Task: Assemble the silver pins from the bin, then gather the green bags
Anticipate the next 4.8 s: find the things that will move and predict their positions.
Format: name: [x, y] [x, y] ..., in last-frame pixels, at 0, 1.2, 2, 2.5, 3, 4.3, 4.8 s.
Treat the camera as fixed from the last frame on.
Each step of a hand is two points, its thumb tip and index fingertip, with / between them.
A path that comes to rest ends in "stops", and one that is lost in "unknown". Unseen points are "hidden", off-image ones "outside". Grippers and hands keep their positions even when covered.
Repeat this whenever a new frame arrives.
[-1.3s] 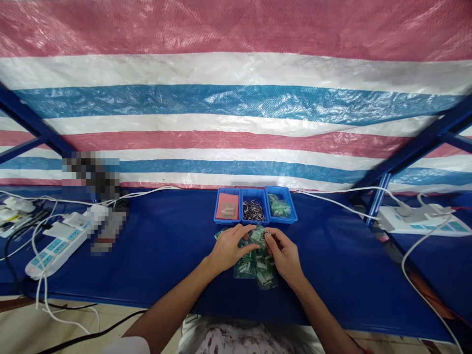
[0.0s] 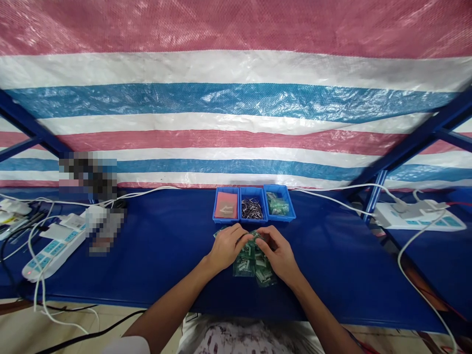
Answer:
small green plastic bag of pins: [253, 237] [256, 234] [262, 233] [290, 204] [276, 201] hidden hidden
left hand: [250, 236]/[249, 238] [252, 238]/[253, 231] [250, 235]/[253, 227] [250, 235]/[253, 229] [249, 234]/[253, 229] [246, 231]/[249, 225] [246, 232]/[248, 226]
right hand: [258, 238]/[255, 234] [262, 235]/[260, 232] [262, 234]/[265, 240] [290, 209]/[288, 204] [280, 216]/[274, 210] [276, 216]/[274, 212] [274, 217]/[275, 213]

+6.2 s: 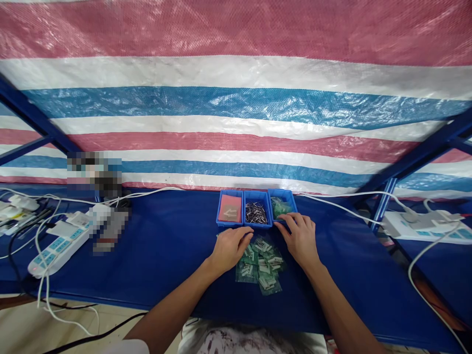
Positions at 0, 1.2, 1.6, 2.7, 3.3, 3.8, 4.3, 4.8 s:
left hand: [251, 236]/[253, 230] [250, 236]/[253, 231] [251, 236]/[253, 232] [250, 235]/[252, 230] [244, 228]/[244, 218] [245, 229]/[245, 218] [247, 231]/[248, 225] [247, 232]/[247, 225]

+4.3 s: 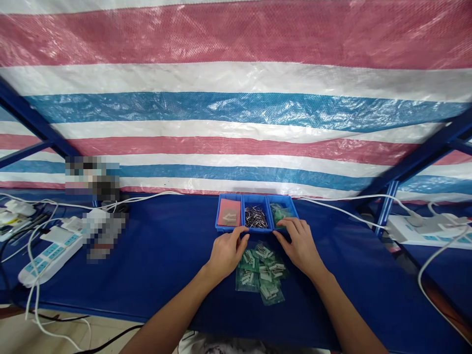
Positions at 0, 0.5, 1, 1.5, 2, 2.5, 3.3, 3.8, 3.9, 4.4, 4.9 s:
small green plastic bag of pins: hidden hidden hidden hidden [246, 251] [257, 242] stops
left hand: [246, 237]/[248, 230] [246, 237]/[247, 230] [243, 236]/[243, 226] [235, 235]/[242, 229] [238, 234]/[243, 228] [253, 241]/[253, 239] [253, 242]/[254, 239] [255, 245]/[255, 242] [256, 245]/[256, 242] [255, 243]/[257, 238] [254, 243]/[253, 242]
right hand: [276, 232]/[276, 226] [276, 232]/[277, 230] [264, 244]/[263, 244] [245, 266]/[246, 263] [245, 257]/[248, 262] [265, 241]/[262, 244] [262, 242]/[260, 246] [261, 243]/[258, 245] [260, 243]/[260, 248] stops

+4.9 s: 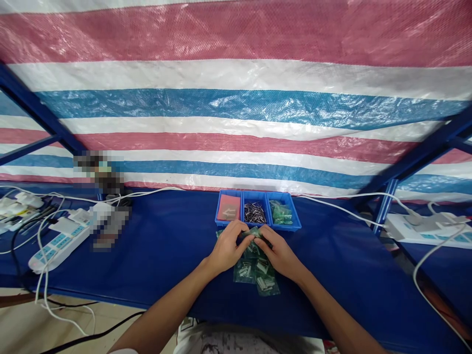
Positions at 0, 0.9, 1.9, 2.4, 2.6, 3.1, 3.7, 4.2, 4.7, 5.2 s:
left hand: [252, 236]/[251, 236] [252, 233]/[252, 234] [249, 228]/[251, 225] [247, 229]/[248, 221] [245, 229]/[247, 221] [249, 232]/[250, 222] [248, 234]/[255, 227] [254, 245]/[258, 227] [255, 244]/[258, 227] [252, 237]/[254, 224]

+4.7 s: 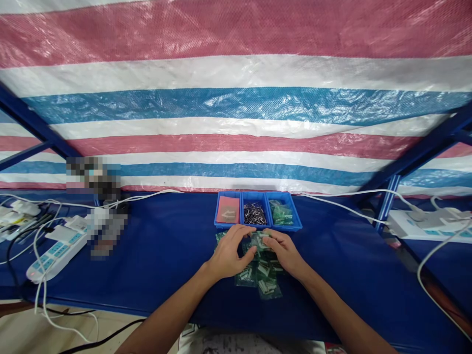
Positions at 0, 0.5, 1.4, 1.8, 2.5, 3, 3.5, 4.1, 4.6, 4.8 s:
left hand: [256, 248]/[258, 230] [253, 240]/[254, 226] [250, 238]/[251, 236] [251, 240]/[251, 240] [253, 239]/[252, 238] [250, 238]/[251, 228] [251, 240]/[257, 232] [249, 233]/[242, 245] [252, 238]/[248, 248] [255, 242]/[252, 247]
right hand: [262, 236]/[267, 248] [261, 235]/[263, 245] [259, 238]/[257, 241] [258, 239]/[256, 241] [260, 237]/[258, 242] [258, 238]/[256, 236] [264, 232]/[264, 226] [262, 236]/[257, 235] [261, 237]/[263, 236] [261, 237]/[265, 236]

